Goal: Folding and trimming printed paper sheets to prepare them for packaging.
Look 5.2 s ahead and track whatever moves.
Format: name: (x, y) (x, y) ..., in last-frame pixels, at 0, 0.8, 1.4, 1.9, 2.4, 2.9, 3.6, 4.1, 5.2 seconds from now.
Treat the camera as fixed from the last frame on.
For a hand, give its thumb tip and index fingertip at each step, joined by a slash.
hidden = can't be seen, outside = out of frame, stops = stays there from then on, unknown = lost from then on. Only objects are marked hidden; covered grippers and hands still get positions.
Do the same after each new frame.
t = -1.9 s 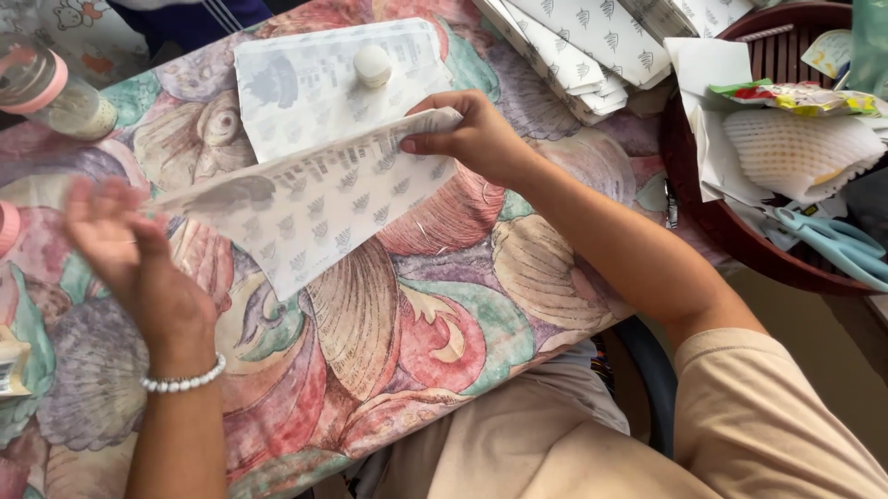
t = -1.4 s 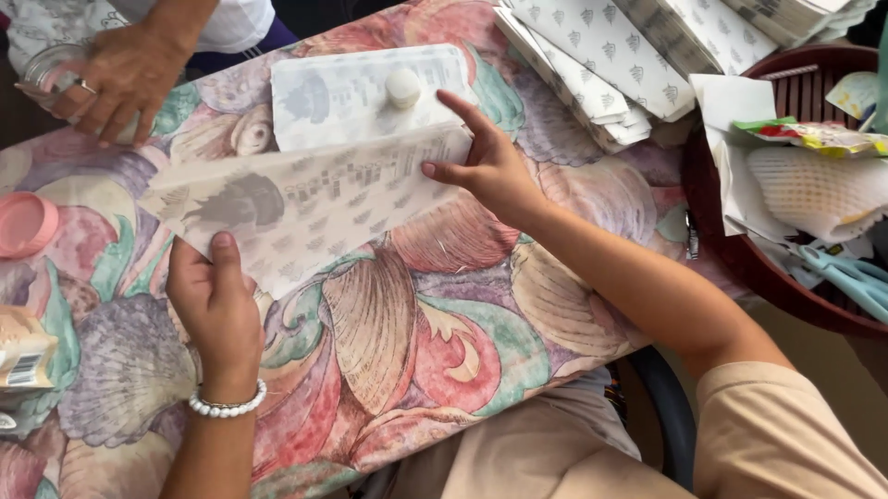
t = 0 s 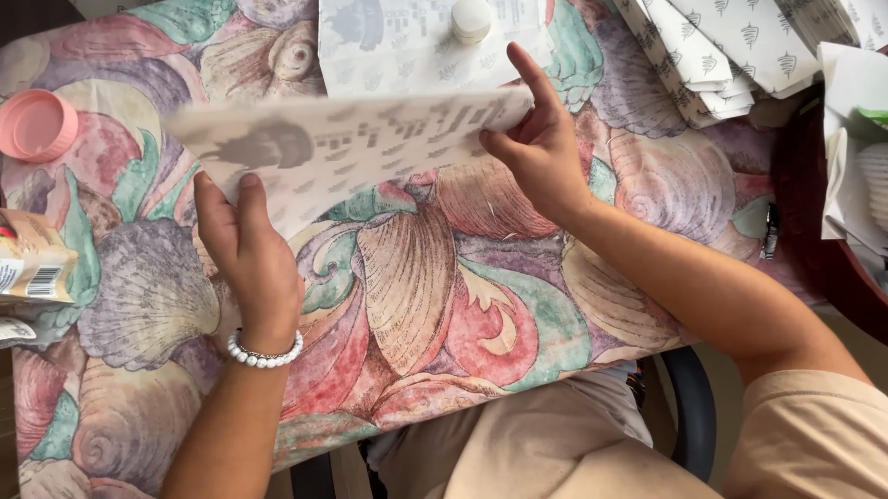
leaf-printed paper sheet: (340, 150) (361, 128) (355, 127) (345, 132) (344, 136) (450, 261) (449, 260) (443, 261) (435, 269)
left hand: (242, 177)/(250, 195) (250, 173)/(216, 152) (251, 175)/(204, 165) (260, 177)/(218, 161) (258, 179)/(235, 157) (304, 263)/(279, 188) (348, 196)/(350, 193) stops
right hand: (480, 139)/(514, 48) (475, 145)/(492, 72) (475, 137)/(482, 89) (412, 86)/(414, 38) (392, 68)/(386, 72) (432, 165)/(427, 166) (434, 181)/(429, 177) (441, 181)/(442, 190) (432, 198)/(401, 194)

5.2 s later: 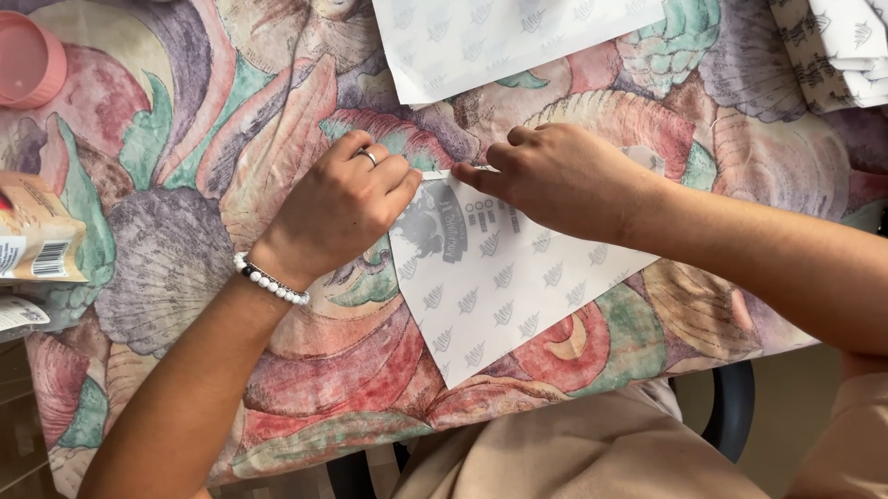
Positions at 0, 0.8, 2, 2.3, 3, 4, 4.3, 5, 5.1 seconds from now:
left hand: (406, 176)/(412, 176) (358, 173)/(362, 165) (418, 218)/(472, 163) (418, 216)/(473, 168) (424, 220)/(488, 168) (481, 218)/(519, 168) (479, 216)/(536, 164) (486, 221)/(536, 165) (491, 210)/(534, 169)
right hand: (511, 182)/(472, 175) (515, 177)/(463, 170) (600, 158)/(522, 159) (596, 157)/(514, 158) (593, 169)/(526, 155) (628, 172)/(561, 164) (614, 179)/(588, 166) (605, 188)/(584, 167) (610, 179)/(598, 177)

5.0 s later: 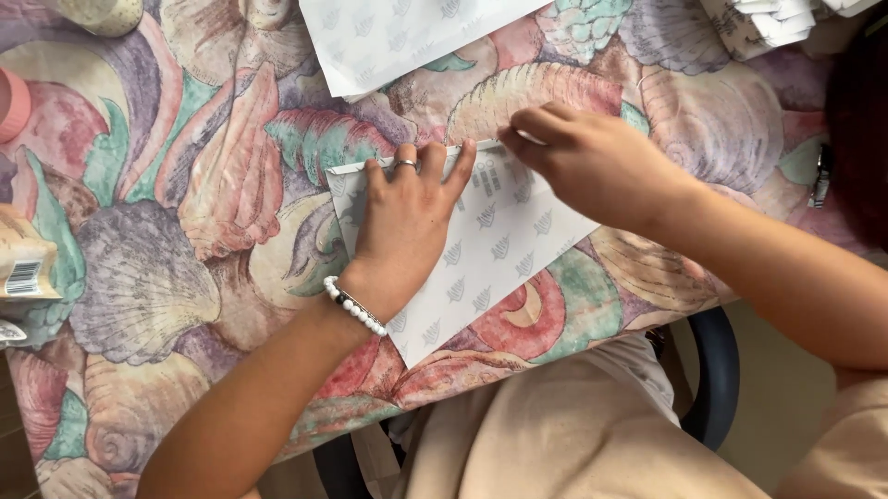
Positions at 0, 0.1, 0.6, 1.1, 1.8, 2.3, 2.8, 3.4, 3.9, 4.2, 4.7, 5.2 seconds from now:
leaf-printed paper sheet: (469, 238) (470, 238) (474, 231) (476, 231) (455, 242) (475, 233) (471, 228) (525, 194) (400, 223) (555, 238) (555, 202) (537, 178)
left hand: (434, 204)/(471, 143) (433, 191)/(468, 147) (461, 183)/(500, 133) (456, 182)/(494, 135) (379, 205)/(389, 160) (381, 209)/(399, 162) (475, 177)/(486, 129) (489, 157)/(470, 153) (390, 275)/(336, 190) (295, 298)/(315, 194) (417, 219)/(417, 189) (390, 196)/(403, 183)
right hand: (538, 157)/(514, 139) (540, 147)/(530, 147) (561, 134)/(568, 143) (599, 137)/(579, 124) (526, 166)/(492, 141) (602, 144)/(570, 144) (689, 168)/(657, 124) (671, 114)/(696, 12) (554, 231)/(555, 224) (604, 180)/(622, 168) (575, 111)/(579, 140) (509, 314)/(497, 293)

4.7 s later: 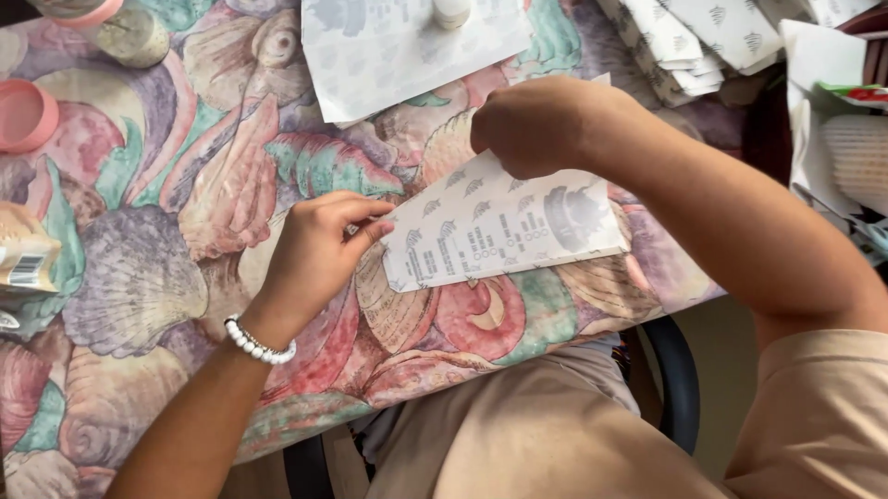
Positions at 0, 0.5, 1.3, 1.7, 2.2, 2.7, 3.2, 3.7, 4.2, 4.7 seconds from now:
leaf-printed paper sheet: (511, 215) (498, 197) (515, 216) (504, 217) stops
left hand: (391, 227)/(392, 202) (370, 208)/(382, 197) (403, 275)/(413, 266) (400, 275)/(413, 269) (407, 278)/(416, 273) (406, 277)/(417, 270) (397, 277)/(417, 270) (397, 284)/(412, 284) (408, 284)/(416, 277) (392, 287)/(409, 285)
right hand: (526, 140)/(530, 164) (465, 306)/(457, 289) (466, 316)/(454, 295) (477, 269)/(456, 267) (489, 267)/(482, 262) (533, 259)/(515, 254) (536, 259)/(526, 251) (482, 276)/(476, 267) (515, 265)/(504, 257) (437, 268)/(430, 228)

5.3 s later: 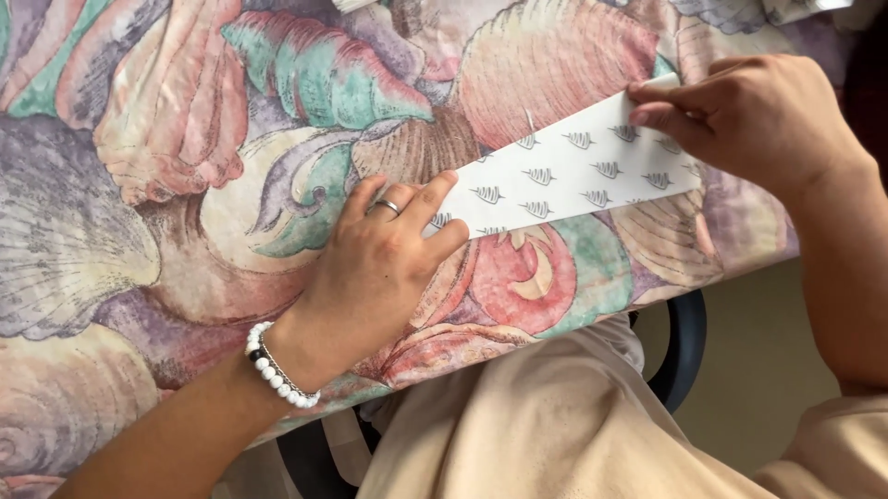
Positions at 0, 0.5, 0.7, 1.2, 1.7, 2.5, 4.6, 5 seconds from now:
leaf-printed paper sheet: (555, 169) (588, 167) (596, 162) (605, 167) (596, 158) (583, 165) (591, 158) (580, 162)
stack of folded printed papers: (805, 8) hidden hidden hidden hidden hidden outside outside
left hand: (416, 240)/(454, 235) (473, 239)/(481, 250) (470, 232)/(486, 235) (464, 239)/(519, 174) (464, 238)/(511, 180) (475, 245)/(569, 213) (520, 179)/(511, 142) (520, 182)/(510, 144)
right hand: (640, 116)/(643, 90) (627, 214)/(623, 206) (632, 210)/(646, 210) (640, 211)/(651, 207) (525, 210)/(504, 147) (640, 165)/(668, 112) outside outside

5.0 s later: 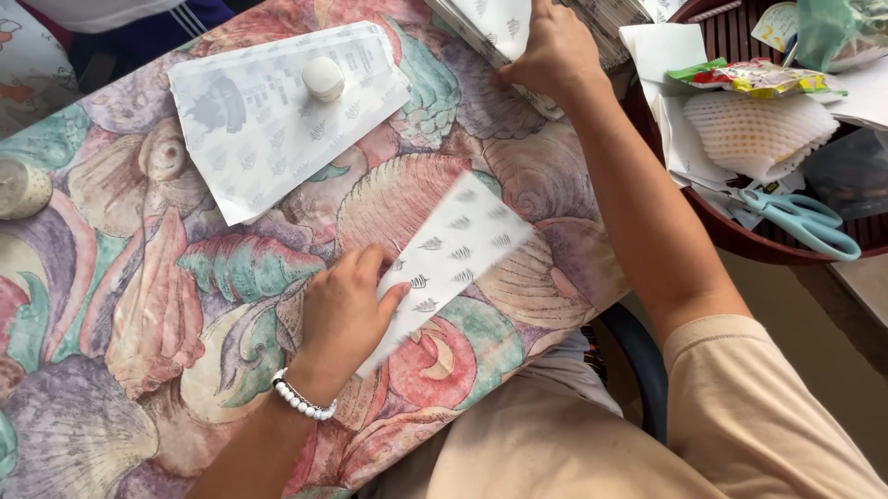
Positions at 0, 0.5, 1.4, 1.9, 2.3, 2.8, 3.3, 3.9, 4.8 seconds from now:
leaf-printed paper sheet: (433, 266) (427, 279) (353, 115) (431, 57) (511, 12) outside (507, 23) stops
leaf-printed paper sheet: (280, 111) (280, 111) (280, 111) (280, 111) (280, 111) (266, 115) (278, 110) (283, 128) (273, 135)
left hand: (405, 290)/(387, 267) (401, 297)/(386, 296) (378, 185)/(376, 163) (323, 228)/(305, 202) (234, 226)/(206, 209) (233, 216)/(205, 204) (264, 236)/(248, 222) (286, 208)/(267, 174) (259, 193)/(203, 177)
right hand: (490, 81)/(534, 8) (497, 83)/outside (433, 142)/(426, 118) (488, 56)/(483, 40) outside (468, 44)/outside (301, 188)/(281, 172) (279, 127)/(253, 109) (271, 161)/(274, 161)

